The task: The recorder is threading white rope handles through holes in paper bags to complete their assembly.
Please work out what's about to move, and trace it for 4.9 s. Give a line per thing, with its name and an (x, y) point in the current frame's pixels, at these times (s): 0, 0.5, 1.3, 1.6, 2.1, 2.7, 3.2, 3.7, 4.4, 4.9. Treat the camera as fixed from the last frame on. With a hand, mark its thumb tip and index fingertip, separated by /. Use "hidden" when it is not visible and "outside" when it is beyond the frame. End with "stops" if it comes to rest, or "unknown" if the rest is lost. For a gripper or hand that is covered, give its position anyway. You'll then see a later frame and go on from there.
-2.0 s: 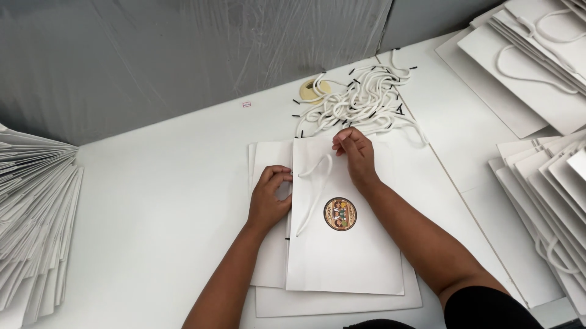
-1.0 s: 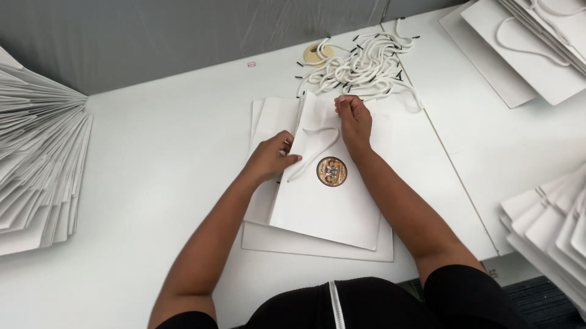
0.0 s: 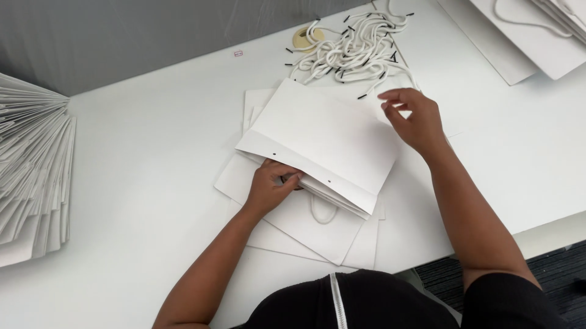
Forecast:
white paper bag with logo: (316, 160) (308, 167) (311, 177) (309, 175) (309, 175) (308, 175) (320, 170) (323, 168) (326, 170) (325, 172)
white rope handle: hidden (372, 89) (343, 115) (339, 122) (337, 122) (339, 122) (366, 103) (372, 107) (337, 136) (340, 142)
left hand: (303, 181)/(303, 170) (288, 179)/(287, 171) (304, 181)/(290, 152) (302, 173)/(290, 150) (305, 167)/(293, 152) (305, 168)/(297, 154) (305, 164)/(293, 153) (310, 169)/(307, 165) (318, 191)/(320, 178) (318, 193)/(321, 175)
right hand: (382, 109)/(379, 99) (388, 74)/(391, 71) (301, 128)/(296, 127) (303, 133)/(299, 131) (299, 133)/(296, 129) (300, 144)/(292, 139) (371, 85)/(368, 81) (380, 73)/(369, 97) (342, 142)/(327, 132) (336, 160)/(343, 149)

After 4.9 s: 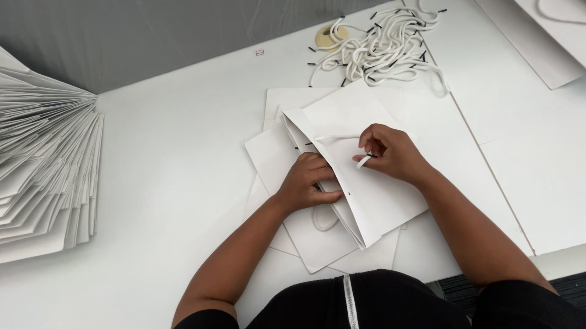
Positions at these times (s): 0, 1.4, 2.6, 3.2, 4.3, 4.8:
white rope handle: (321, 228) (321, 228) (321, 228) (321, 228) (321, 228) (339, 179)
white rope handle: (362, 142) (366, 138) (362, 147) (401, 117) (156, 211) (156, 211)
left hand: (338, 195)/(342, 176) (336, 194)/(340, 176) (332, 196)/(332, 191) (349, 196)/(351, 172) (336, 183)/(337, 180) (329, 169)/(318, 170)
right hand: (357, 161)/(365, 149) (361, 181)/(358, 175) (360, 187)/(356, 182) (400, 119)/(397, 112) (382, 130)/(396, 117) (369, 149)/(383, 119)

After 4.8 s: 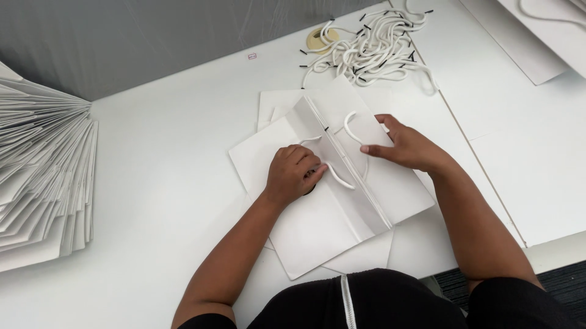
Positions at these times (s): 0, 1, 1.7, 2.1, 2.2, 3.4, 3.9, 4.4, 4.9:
white paper bag with logo: (335, 175) (169, 185) (151, 153) (141, 164) (140, 162) (150, 144) stops
white paper bag with logo: (364, 258) (318, 188) (327, 185) (326, 183) (326, 183) (326, 175) (330, 159) (348, 188) (341, 174)
white rope handle: (335, 175) (148, 116) stops
left hand: (325, 167)/(315, 167) (84, 244)/(90, 225) (202, 196)/(171, 165) (204, 202)/(162, 183) (205, 200)/(162, 182) (243, 180)/(219, 158) (305, 191)/(286, 161) (300, 198)/(287, 171) (299, 191)/(289, 165)
right hand: (364, 146)/(377, 116) (318, 209)/(303, 195) (318, 200)/(309, 168) (318, 197)/(308, 166) (318, 197)/(308, 166) (314, 184)/(311, 152) (326, 139)/(337, 117) (307, 149)/(328, 149) (405, 85)/(428, 60)

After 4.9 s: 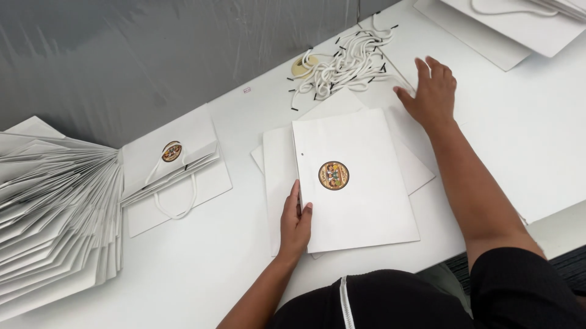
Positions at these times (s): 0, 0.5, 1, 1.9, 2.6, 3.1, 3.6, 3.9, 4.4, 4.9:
white paper bag with logo: (346, 183) (358, 187) (357, 185) (363, 183) (363, 182) (365, 181) (357, 183) (356, 176) (356, 174) (369, 180)
white rope handle: hidden (416, 81) (367, 131) (388, 144) (385, 145) (386, 146) (383, 147) (357, 136) (399, 119) (358, 145)
left hand: (309, 204)/(297, 181) (307, 198)/(307, 184) (311, 176)/(314, 154) (330, 184)/(322, 158) (327, 182)/(322, 159) (328, 185)/(323, 159) (323, 186)/(316, 156) (323, 185)/(314, 157) (324, 182)/(314, 155) (332, 197)/(334, 169)
right hand: (395, 91)/(411, 66) (427, 73)/(432, 71) (361, 130)/(359, 114) (330, 141)/(328, 135) (325, 146)/(323, 139) (329, 144)/(326, 138) (323, 149)/(319, 144) (357, 138)/(352, 132) (423, 113)/(420, 114) (373, 157)/(357, 152)

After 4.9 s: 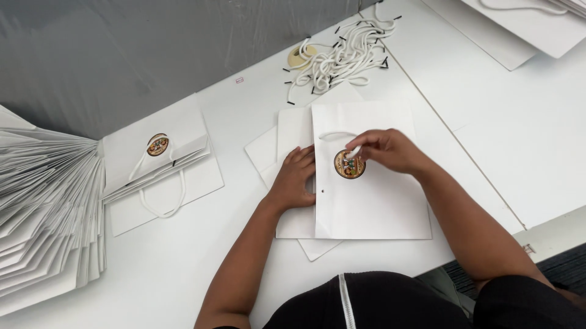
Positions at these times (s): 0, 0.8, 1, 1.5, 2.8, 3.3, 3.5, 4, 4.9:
white rope handle: (353, 137) (339, 149) (339, 150) (337, 150) (376, 120) (375, 132) (375, 131) (330, 243) (330, 243)
left hand: (324, 191)/(326, 162) (318, 199)/(317, 188) (317, 201)/(317, 189) (316, 200)/(318, 190) (318, 174)/(309, 177) (325, 163)/(311, 149) (323, 163)/(314, 149) (317, 157)/(315, 153) (323, 164)/(315, 148)
right hand: (367, 150)/(351, 145) (336, 193)/(330, 193) (337, 193)/(331, 191) (338, 196)/(332, 195) (366, 153)/(363, 139) (354, 155)/(359, 136) (363, 175)/(355, 157) (373, 152)/(375, 144) (370, 151)/(376, 118)

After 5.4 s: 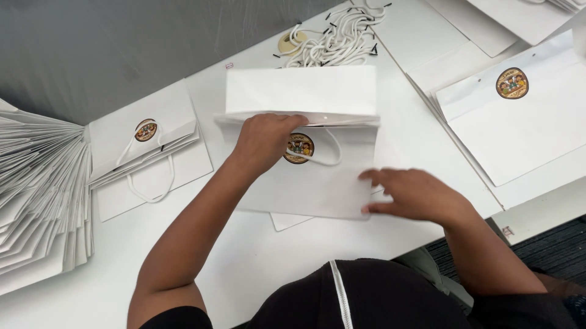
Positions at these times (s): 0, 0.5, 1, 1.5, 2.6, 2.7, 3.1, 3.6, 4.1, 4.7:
white paper bag with logo: (302, 137) (325, 167) (317, 172) (301, 180) (318, 176) (317, 178) (316, 177) (320, 179) (318, 175) (316, 175)
white rope handle: hidden hidden (362, 71) (346, 104) (347, 138) (344, 137) (352, 140) (348, 141) stops
left hand: (287, 130)/(303, 117) (315, 167)/(323, 168) (319, 172)/(313, 174) (306, 174)/(315, 166) (322, 201)/(318, 191) (321, 198)/(320, 188) (319, 201)/(319, 185) (322, 197)/(318, 185) stops
right hand: (363, 207)/(365, 174) (372, 158)/(362, 149) (363, 76)/(362, 71) (346, 99)/(344, 97) (313, 139)/(313, 137) (310, 132)/(302, 131) (305, 151)/(308, 146) (306, 157)/(301, 155) (303, 160)/(297, 160) (298, 166)/(291, 165)

